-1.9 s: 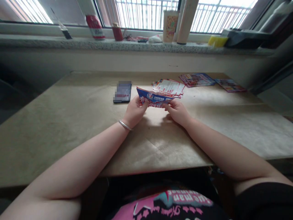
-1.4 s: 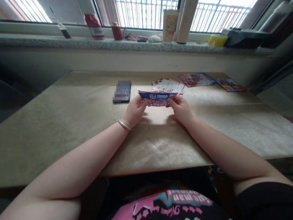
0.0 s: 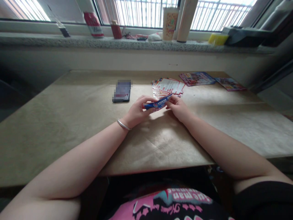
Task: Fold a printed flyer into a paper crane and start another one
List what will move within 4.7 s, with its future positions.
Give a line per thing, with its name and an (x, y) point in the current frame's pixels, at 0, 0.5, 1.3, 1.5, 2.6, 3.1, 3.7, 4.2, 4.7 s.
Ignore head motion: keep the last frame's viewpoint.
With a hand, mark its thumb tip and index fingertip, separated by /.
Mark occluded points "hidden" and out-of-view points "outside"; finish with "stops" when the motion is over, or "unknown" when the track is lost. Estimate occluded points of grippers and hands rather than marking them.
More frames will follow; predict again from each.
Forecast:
left hand: (158, 109)/(157, 102) (155, 114)/(158, 108) (156, 105)/(154, 101) (157, 107)/(156, 104) (156, 108)/(156, 94) (157, 115)/(160, 107) (158, 109)/(159, 108) (152, 109)/(154, 108) (150, 105)/(152, 105)
right hand: (163, 103)/(163, 100) (162, 107)/(160, 105) (161, 102)/(163, 102) (161, 102)/(164, 102) (163, 100)/(165, 95) (162, 101)/(160, 98) (159, 105)/(160, 103) (162, 104)/(163, 104) (167, 100)/(171, 99)

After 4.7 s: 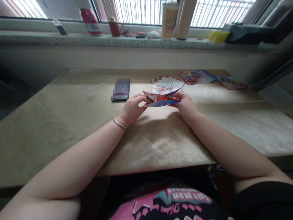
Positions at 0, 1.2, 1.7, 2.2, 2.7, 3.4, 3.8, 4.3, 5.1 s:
blue printed flyer folded as origami: (161, 100) (156, 97) (156, 98) (156, 100) (157, 100) (157, 100) (157, 101) (157, 105) (156, 108)
left hand: (149, 104)/(151, 104) (152, 99)/(146, 97) (156, 102)/(152, 97) (158, 105)/(154, 98) (159, 109)/(155, 101) (160, 111)/(156, 101) (159, 109)/(157, 101) (157, 106)/(155, 106) (156, 104)/(154, 102)
right hand: (166, 99)/(170, 97) (161, 100)/(162, 101) (160, 100)/(163, 98) (157, 104)/(158, 104) (155, 108)/(157, 104) (156, 112)/(157, 105) (155, 109)/(156, 105) (156, 106)/(158, 105) (157, 105)/(159, 105)

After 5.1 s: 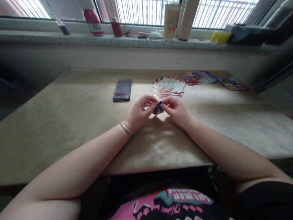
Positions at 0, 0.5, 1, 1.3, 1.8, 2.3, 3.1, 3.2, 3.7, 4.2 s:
left hand: (158, 105)/(156, 103) (159, 105)/(157, 105) (156, 108)/(158, 109) (158, 107)/(157, 108) (158, 106)/(153, 103) (160, 107)/(157, 101) (156, 108)/(158, 104) (156, 109)/(157, 104) (160, 114)/(162, 107) (160, 116)/(160, 106)
right hand: (159, 105)/(161, 105) (161, 105)/(161, 105) (162, 108)/(161, 110) (161, 108)/(161, 110) (159, 110)/(160, 107) (159, 106)/(165, 102) (160, 109)/(159, 104) (161, 109)/(158, 103) (161, 111)/(160, 109) (160, 113)/(159, 109)

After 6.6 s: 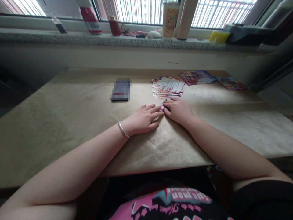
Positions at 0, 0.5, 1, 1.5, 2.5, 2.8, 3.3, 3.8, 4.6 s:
blue printed flyer folded as origami: (163, 108) (163, 107) (164, 108) (163, 109) (158, 113) stops
left hand: (158, 124)/(164, 113) (157, 122)/(164, 114) (158, 122)/(164, 113) (157, 119)/(160, 113) (156, 114)/(153, 112) (155, 113)/(152, 114) (151, 111)/(151, 111) (153, 110)/(153, 107) (154, 112)/(153, 113)
right hand: (164, 108)/(163, 107) (165, 106)/(166, 98) (166, 107)/(167, 99) (168, 107)/(162, 104) (159, 115)/(156, 112) (158, 114)/(158, 113) (163, 109)/(161, 109) (160, 111)/(158, 107) (163, 112)/(162, 112)

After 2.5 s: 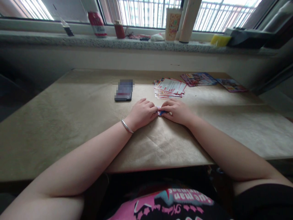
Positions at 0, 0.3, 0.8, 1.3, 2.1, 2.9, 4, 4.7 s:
left hand: (158, 113)/(155, 112) (157, 113)/(155, 114) (154, 111)/(153, 111) (156, 110)/(156, 107) (156, 112)/(155, 112) (156, 112)/(155, 113) (153, 110)/(152, 109) (156, 105)/(155, 110)
right hand: (161, 114)/(159, 111) (161, 113)/(160, 113) (165, 109)/(163, 109) (163, 111)/(160, 108) (165, 112)/(164, 112) (172, 111)/(171, 112) (167, 113)/(165, 111) (166, 109)/(165, 109)

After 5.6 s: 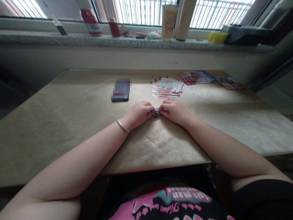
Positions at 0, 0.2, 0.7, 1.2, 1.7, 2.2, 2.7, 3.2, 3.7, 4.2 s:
left hand: (154, 112)/(154, 114) (154, 113)/(154, 114) (151, 114)/(151, 116) (146, 114)/(148, 116) (147, 114)/(151, 116) (150, 115)/(151, 116) (154, 118)/(160, 117) (152, 116)/(160, 117) (149, 116)/(159, 118) (155, 120)/(162, 114)
right hand: (160, 111)/(160, 112) (160, 110)/(160, 112) (163, 112)/(160, 113) (167, 110)/(165, 112) (172, 109)/(168, 111) (170, 105)/(166, 105) (159, 111)/(160, 108) (161, 105)/(164, 104) (164, 101)/(166, 102) (160, 108)/(160, 102)

